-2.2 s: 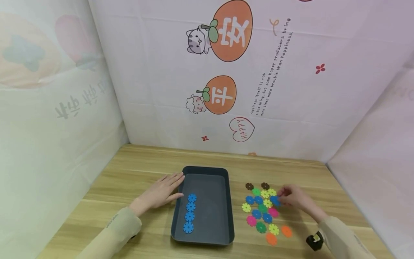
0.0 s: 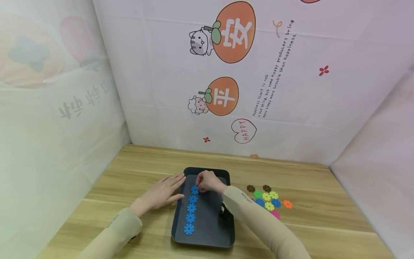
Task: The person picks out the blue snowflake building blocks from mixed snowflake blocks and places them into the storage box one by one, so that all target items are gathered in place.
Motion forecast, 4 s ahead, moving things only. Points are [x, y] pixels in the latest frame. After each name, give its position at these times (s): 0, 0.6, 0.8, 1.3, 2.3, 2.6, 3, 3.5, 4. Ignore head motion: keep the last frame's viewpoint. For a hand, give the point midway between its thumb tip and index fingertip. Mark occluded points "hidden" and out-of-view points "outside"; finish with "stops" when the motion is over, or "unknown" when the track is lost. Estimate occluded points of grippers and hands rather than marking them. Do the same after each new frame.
blue snowflake block: [276, 204] [276, 204] [276, 204] [276, 203] [276, 202] [276, 202] [277, 203] [275, 203] [253, 202]
right hand: [201, 188] [200, 187] [204, 184] [238, 180] [282, 203] [282, 204] [283, 204] [283, 202] [260, 201]

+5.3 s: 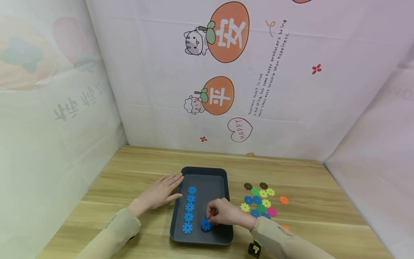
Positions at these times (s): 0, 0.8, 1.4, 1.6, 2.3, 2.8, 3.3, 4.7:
blue snowflake block: [266, 217] [266, 217] [266, 217] [266, 217] [266, 217] [264, 216] [265, 216] [213, 210]
right hand: [213, 221] [212, 224] [244, 206] [257, 209] [272, 218] [270, 219] [271, 217] [220, 208]

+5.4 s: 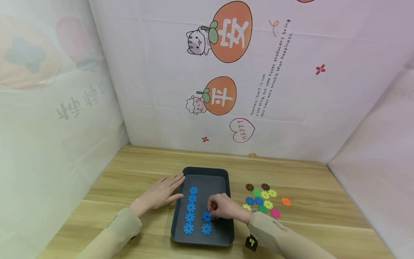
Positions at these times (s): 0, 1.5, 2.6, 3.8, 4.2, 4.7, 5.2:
blue snowflake block: [259, 201] hidden [258, 200] [260, 200] [254, 194] [236, 191] [215, 199]
right hand: [214, 214] [254, 200] [264, 202] [266, 199] [261, 193] [242, 190] [222, 196]

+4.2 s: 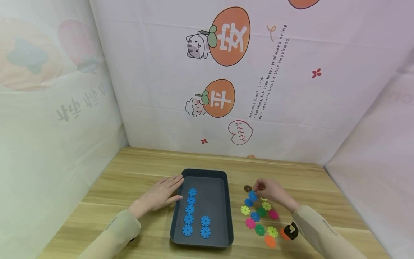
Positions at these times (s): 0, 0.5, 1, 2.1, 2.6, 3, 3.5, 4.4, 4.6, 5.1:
blue snowflake block: [253, 196] [234, 193] [214, 201] [206, 210] stops
right hand: [259, 194] [241, 191] [221, 198] [213, 206] [221, 197] [243, 197] [259, 212] [260, 219] [261, 218] [260, 211]

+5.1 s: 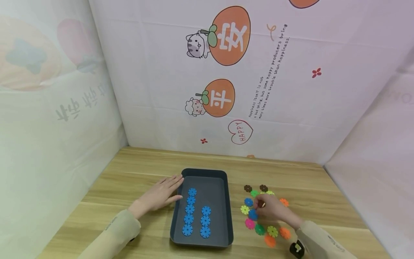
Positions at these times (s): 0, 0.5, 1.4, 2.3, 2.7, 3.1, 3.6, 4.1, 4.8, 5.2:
blue snowflake block: [253, 214] [233, 196] [208, 200] stops
right hand: [260, 211] [240, 194] [215, 197] [214, 198] [219, 193] [242, 193] [254, 201] [254, 203] stops

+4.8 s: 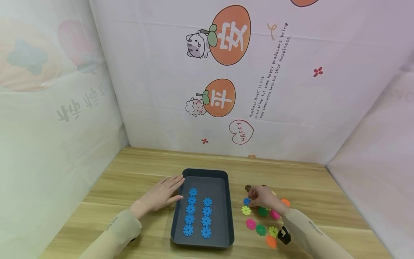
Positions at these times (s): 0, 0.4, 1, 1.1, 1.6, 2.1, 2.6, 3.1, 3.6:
blue snowflake block: [247, 201] [247, 202] [248, 202] [248, 202] [246, 193] [219, 185] [209, 191] stops
right hand: [253, 203] [252, 203] [254, 203] [255, 203] [252, 192] [227, 184] [216, 188] stops

